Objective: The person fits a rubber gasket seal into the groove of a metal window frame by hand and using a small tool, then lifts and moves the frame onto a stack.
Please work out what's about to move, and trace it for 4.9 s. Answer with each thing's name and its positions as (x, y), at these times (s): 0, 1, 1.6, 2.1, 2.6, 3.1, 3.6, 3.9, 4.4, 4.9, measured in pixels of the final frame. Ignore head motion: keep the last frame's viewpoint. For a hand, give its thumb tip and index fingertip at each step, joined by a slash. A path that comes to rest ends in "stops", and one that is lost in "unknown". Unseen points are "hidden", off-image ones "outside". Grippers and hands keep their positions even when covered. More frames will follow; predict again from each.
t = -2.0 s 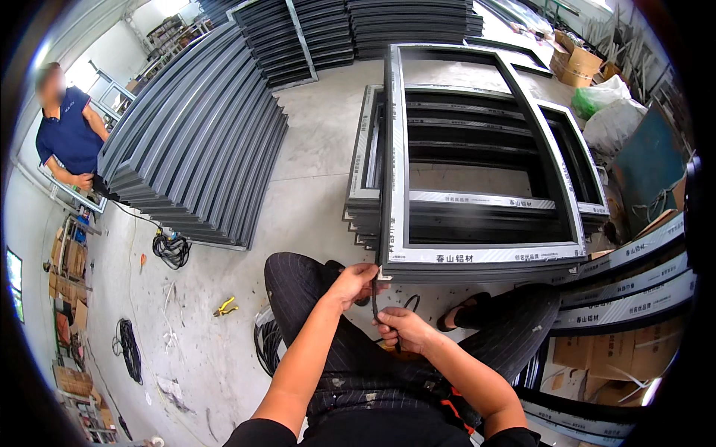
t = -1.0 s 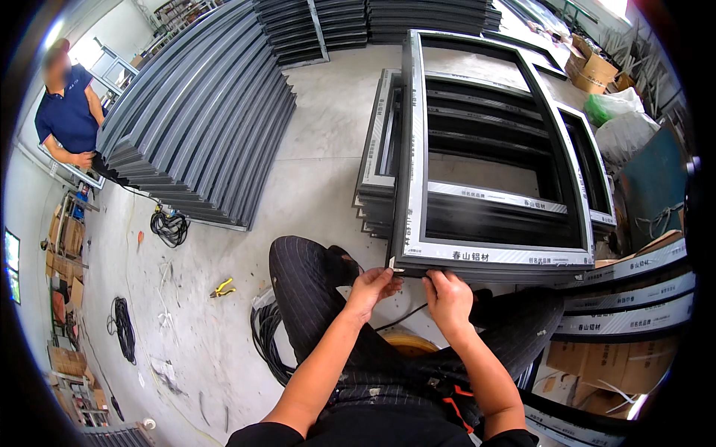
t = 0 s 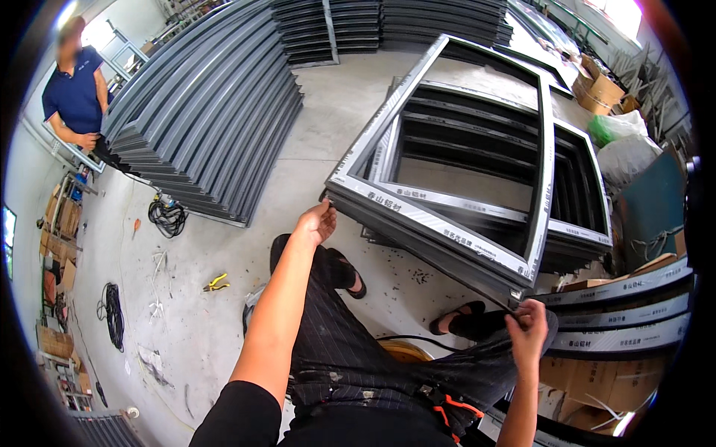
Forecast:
dark metal window frame with white printed film: (459, 162) (459, 159) (461, 159) (456, 160) (474, 156) (488, 156) (496, 160) (496, 157) (494, 155) (475, 160)
long black rubber gasket strip: (420, 259) (440, 258) (441, 258) (434, 255) (470, 271) (488, 284) (510, 292) (507, 291) (490, 283) (490, 283)
left hand: (327, 200)/(330, 207) (401, 237)/(404, 250) (416, 245)/(414, 254) (332, 202)/(339, 217) (444, 258)/(441, 267) (461, 269)/(459, 281) (487, 282)/(481, 291) (478, 280)/(472, 285) (359, 228)/(375, 240) (377, 254)/(383, 250)
right hand: (509, 319)/(520, 307) (523, 305)/(527, 303) (524, 309)/(527, 308) (522, 306)/(526, 305) (520, 310)/(524, 309) (520, 312)/(522, 313) (520, 305)/(522, 307) (519, 307)/(522, 308) (539, 289)/(545, 285) (469, 282)/(486, 290)

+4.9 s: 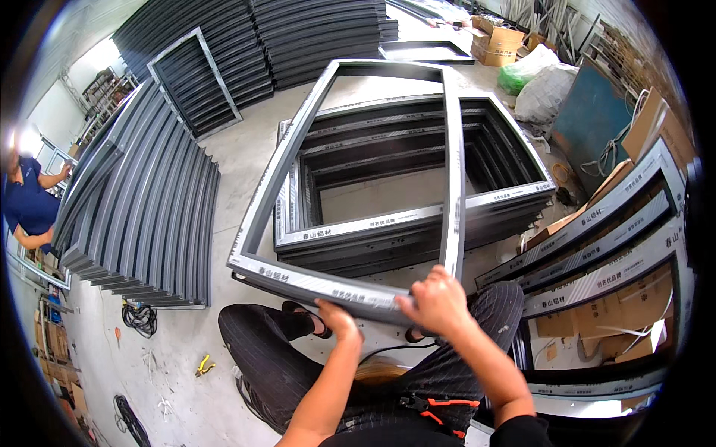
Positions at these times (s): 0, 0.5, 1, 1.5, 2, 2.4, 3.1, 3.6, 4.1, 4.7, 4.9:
dark metal window frame with white printed film: (364, 179) (383, 176) stops
long black rubber gasket strip: (392, 346) (392, 346) (321, 327) (329, 325) (331, 327) (329, 327) stops
orange-handled cutters: (436, 409) (436, 409) (436, 409) (422, 398) (372, 340) (353, 333) (340, 332) (333, 333) (331, 333) (401, 390) (409, 411)
left hand: (313, 298)/(321, 290) (285, 248)/(301, 256) (323, 330)/(337, 332) (330, 328)/(343, 333) (332, 329)/(343, 336) (328, 331)/(335, 337) (322, 332)/(323, 334) (326, 333)/(325, 335) (327, 332)/(326, 334) (328, 332)/(338, 334) (327, 333)/(338, 333)
right hand: (398, 297)/(422, 296) (308, 285)/(329, 274) (372, 340)/(370, 322) (417, 408)/(424, 388) (369, 353)/(368, 342) (363, 342)/(362, 328) (356, 341)/(355, 325) (354, 341)/(356, 328) (360, 337)/(362, 327) (431, 398)/(431, 376) (435, 419)/(437, 399)

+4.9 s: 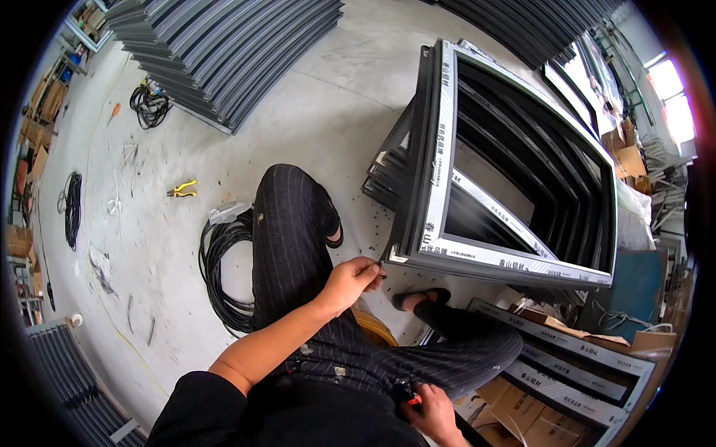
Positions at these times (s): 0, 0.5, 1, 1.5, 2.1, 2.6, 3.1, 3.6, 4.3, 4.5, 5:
dark metal window frame with white printed film: (517, 173) (517, 173) (517, 173) (517, 173) (517, 173) (517, 173) (518, 175) (519, 176) (513, 175) (513, 175) (484, 145)
long black rubber gasket strip: (380, 265) (375, 287) (398, 280) (377, 274) (381, 278) (400, 279) (411, 265) (413, 265) (478, 282) (485, 276) (435, 170)
left hand: (376, 268)/(383, 274) (382, 265)/(385, 268) (375, 239)/(378, 244) (394, 210)/(393, 219) (392, 244)/(388, 250) (384, 249)/(385, 258) (391, 257)/(390, 264) (396, 257)/(394, 262) (402, 263)/(402, 268) (401, 264)/(400, 269) (325, 104)/(325, 115)
right hand: (403, 407)/(416, 390) (414, 383)/(423, 374) (400, 309)/(407, 307) (371, 311)/(363, 311) (377, 309)/(369, 311) (414, 302)/(421, 293) (431, 276)/(437, 269) (431, 278)/(435, 272) (556, 304)/(566, 290) (564, 260)/(565, 261) (502, 202)/(509, 216)

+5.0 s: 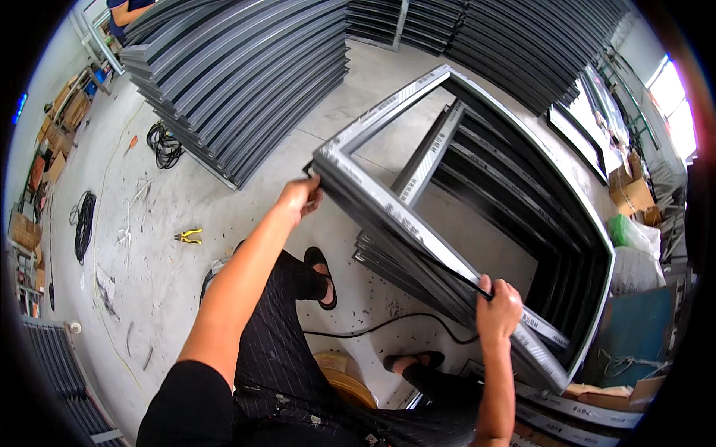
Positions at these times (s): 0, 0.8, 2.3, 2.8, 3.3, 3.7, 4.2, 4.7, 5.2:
long black rubber gasket strip: (420, 248) (387, 275) (381, 274) (403, 260) (403, 264) (408, 266) (422, 284) (423, 291) (428, 299)
left hand: (318, 175)/(319, 186) (326, 147)/(329, 158) (321, 151)/(326, 158) (326, 155)/(327, 163) (336, 171)/(335, 177) (349, 183)/(345, 188) (375, 219)/(368, 227) (391, 240)/(390, 254) (401, 253)/(399, 269)
right hand: (486, 280)/(495, 293) (457, 383)/(462, 369) (458, 396)/(450, 385) (483, 369)/(488, 367) (487, 362)/(479, 374) (482, 362)/(480, 368) (477, 360)/(478, 365) stops

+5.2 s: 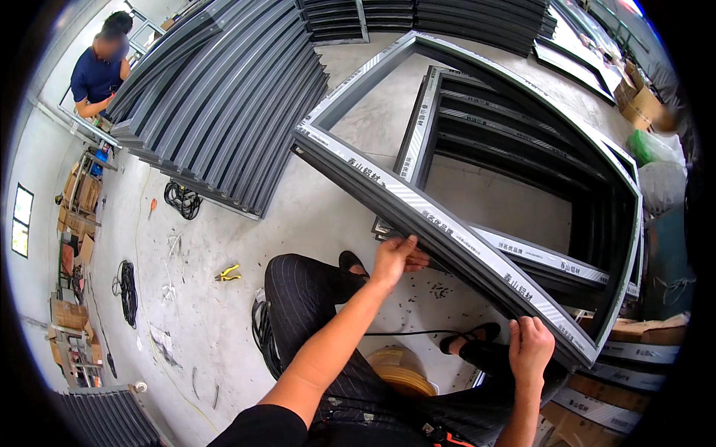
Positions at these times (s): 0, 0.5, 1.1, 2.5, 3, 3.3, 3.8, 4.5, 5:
dark metal window frame with white printed film: (483, 179) (484, 179) (480, 174) (490, 191) (495, 195) (490, 193) (496, 202) (495, 207) (492, 202)
long black rubber gasket strip: (453, 272) (428, 254) (485, 268) (454, 310) (461, 331) (451, 329) (462, 332) (447, 356) (441, 340)
left hand: (414, 233)/(418, 250) (356, 187)/(354, 206) (415, 252)/(430, 278) (378, 171)/(379, 183) (390, 202)/(386, 203) (382, 212)/(374, 215) (400, 230)/(400, 240) (421, 272)/(420, 281) (400, 237)/(396, 246)
right hand: (517, 321)/(522, 327) (513, 323)/(519, 328) (558, 325)/(569, 308) (499, 415)/(510, 401) (505, 400)/(514, 391) (504, 394)/(512, 386) (499, 399)/(511, 395) (469, 430)/(467, 431) (474, 426)/(472, 428)

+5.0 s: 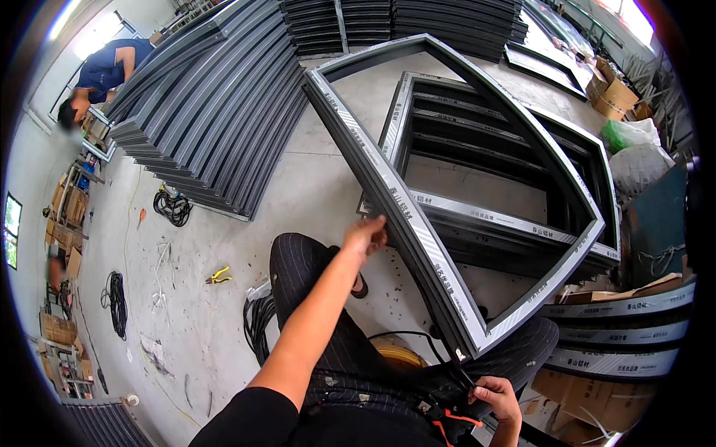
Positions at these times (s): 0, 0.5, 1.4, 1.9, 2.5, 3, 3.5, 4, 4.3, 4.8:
dark metal window frame with white printed film: (461, 179) (460, 179) (468, 186) (468, 183) (493, 167) (485, 169) stops
long black rubber gasket strip: (428, 307) (437, 328) (452, 336) (453, 364) (453, 364) (393, 287) (403, 298) (405, 302) (405, 300) (399, 301)
left hand: (382, 215)/(379, 225) (408, 256)/(408, 266) (426, 289)/(427, 297) (411, 298)/(419, 310) (396, 237)/(404, 250) (383, 302)/(392, 309) (389, 300)/(397, 309) (392, 303)/(399, 307) (393, 302)/(399, 307) (387, 262)/(391, 260)
right hand: (474, 390)/(473, 394) (471, 390)/(468, 391) (491, 373)/(495, 368) (520, 280)/(528, 293) (497, 255)/(498, 273) (500, 257)/(503, 272) (501, 256)/(504, 270) (501, 256)/(504, 272) (502, 258)/(505, 268) (387, 344)/(403, 320)

